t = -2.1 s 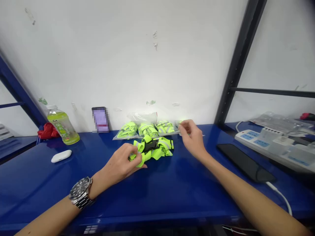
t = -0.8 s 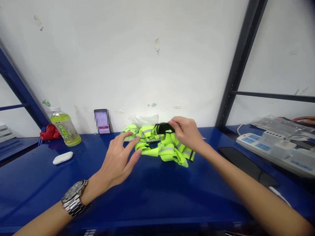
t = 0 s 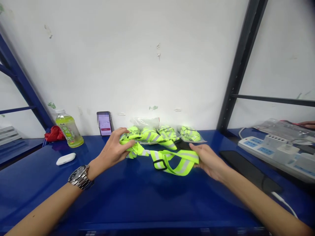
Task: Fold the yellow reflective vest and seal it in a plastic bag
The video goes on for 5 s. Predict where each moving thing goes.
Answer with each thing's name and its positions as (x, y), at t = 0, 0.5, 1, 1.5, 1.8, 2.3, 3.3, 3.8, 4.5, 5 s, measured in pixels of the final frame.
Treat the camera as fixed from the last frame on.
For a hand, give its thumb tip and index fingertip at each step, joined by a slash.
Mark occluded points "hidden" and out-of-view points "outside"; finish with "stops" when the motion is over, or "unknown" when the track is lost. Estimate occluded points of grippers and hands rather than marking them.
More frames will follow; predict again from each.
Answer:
yellow reflective vest: (160, 152) (149, 169) (157, 160) (171, 162) (161, 157) (151, 150) (150, 149) stops
left hand: (127, 145)/(134, 142) (132, 159)/(140, 142) (121, 127)/(129, 128) (126, 126)/(133, 125) (139, 127)/(146, 123) (155, 140)/(161, 130) (150, 174)/(150, 167) (150, 171)/(149, 167) (151, 174)/(152, 158) (149, 173)/(149, 159)
right hand: (188, 144)/(187, 152) (177, 172)/(159, 167) (184, 189)/(187, 185) (204, 197)/(211, 194) (177, 178)/(181, 171) (153, 169)/(149, 163) (163, 168)/(160, 156) (163, 168)/(160, 156) (165, 165)/(163, 156) (174, 157)/(170, 154)

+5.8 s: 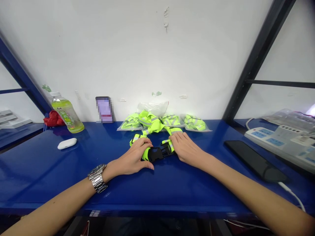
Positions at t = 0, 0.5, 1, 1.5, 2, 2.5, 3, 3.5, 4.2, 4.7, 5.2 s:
yellow reflective vest: (155, 135) (156, 133) (152, 127) (155, 124) (157, 120) (157, 123) (156, 125) (151, 130) (151, 140) (153, 139) (152, 137)
left hand: (156, 167)/(156, 148) (157, 162)/(157, 155) (160, 139)/(162, 136) (156, 125)/(153, 124) (166, 126)/(161, 119) (169, 135)/(165, 124) (159, 124)/(154, 124) (149, 136)/(150, 137) (162, 167)/(159, 152) (160, 156)/(156, 150) unknown
right hand: (180, 146)/(170, 144) (177, 145)/(170, 144) (172, 145)/(168, 141) (172, 145)/(169, 138) (168, 121)/(160, 121) unknown

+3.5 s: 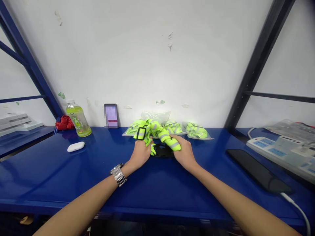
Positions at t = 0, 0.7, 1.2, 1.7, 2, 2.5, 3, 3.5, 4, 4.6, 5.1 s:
yellow reflective vest: (156, 136) (155, 146) (157, 145) (156, 143) (155, 144) (155, 145) (154, 143) (153, 144) (153, 148) (153, 146) (155, 144)
left hand: (153, 142)/(154, 143) (165, 172)/(162, 158) (163, 161)/(160, 156) unknown
right hand: (172, 146)/(168, 137) (173, 157)/(167, 154) (160, 161)/(162, 154) (166, 154)/(164, 156) (164, 155)/(163, 155) (170, 162)/(167, 159) (163, 167)/(162, 158) (169, 160)/(167, 161) (163, 150)/(166, 159) (161, 169)/(159, 155) (166, 160)/(162, 156)

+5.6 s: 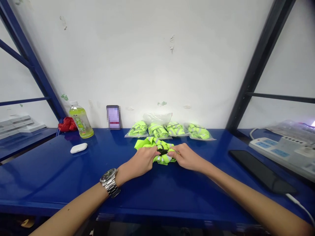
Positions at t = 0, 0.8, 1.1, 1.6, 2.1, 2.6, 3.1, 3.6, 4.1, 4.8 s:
yellow reflective vest: (157, 149) (159, 152) (159, 150) (157, 148) (159, 147) (161, 148) (161, 149) (165, 155) (167, 156) (164, 157)
left hand: (157, 154)/(155, 160) (155, 145)/(155, 148) (159, 150)/(154, 154) (167, 156)/(154, 152) (167, 156)/(158, 153) (169, 162)/(162, 155) (164, 162)/(160, 162) (157, 150)/(158, 153) (155, 152)/(156, 150) (157, 149)/(154, 153)

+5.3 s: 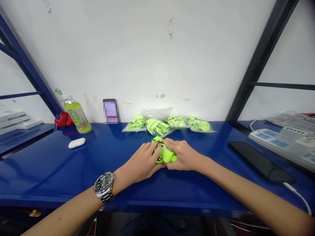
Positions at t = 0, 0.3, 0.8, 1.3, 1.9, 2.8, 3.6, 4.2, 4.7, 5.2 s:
yellow reflective vest: (164, 151) (168, 159) (172, 150) (166, 145) (170, 146) (170, 140) (177, 140) (185, 127) (192, 123) (191, 124)
clear plastic bag: (157, 113) (157, 113) (157, 113) (157, 113) (157, 113) (157, 113) (157, 113) (157, 113) (160, 115) (151, 131)
left hand: (164, 166)/(162, 148) (168, 174)/(166, 158) (165, 157)/(162, 153) (163, 145)/(165, 133) (163, 154)/(171, 137) (160, 142)/(172, 131) (172, 141)/(178, 133) (172, 135)/(180, 121) (164, 115)/(161, 116) (174, 134)/(168, 106)
right hand: (166, 163)/(159, 144) (172, 176)/(163, 151) (169, 162)/(166, 140) (166, 144)/(169, 145) (166, 139)/(172, 141) (169, 132)/(170, 130) (179, 148)/(173, 128) (181, 129)/(189, 121) (188, 124)/(197, 119) (188, 125)/(196, 119)

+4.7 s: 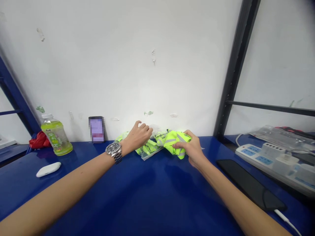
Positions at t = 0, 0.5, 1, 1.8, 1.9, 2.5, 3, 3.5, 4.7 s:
yellow reflective vest: (177, 144) (175, 145) (176, 145) (168, 160) (168, 160) (159, 166) (154, 166) (152, 173) (151, 172)
clear plastic bag: (146, 134) (135, 155) (131, 158) (139, 160) (137, 161) (126, 169) (120, 167) (121, 173) (121, 160)
left hand: (150, 135)/(148, 136) (158, 157)/(153, 126) (147, 142)/(142, 123) (155, 170)/(160, 138) (156, 176)/(164, 143) (152, 178)/(161, 146) (144, 175)/(151, 145) (145, 176)/(164, 161) (144, 171)/(146, 154)
right hand: (173, 145)/(182, 139) (172, 147)/(181, 140) (173, 146)/(181, 139) (170, 161)/(163, 146) (170, 161)/(162, 147) (156, 171)/(157, 163) (148, 167)/(150, 161) (145, 178)/(151, 175) (150, 183)/(150, 175)

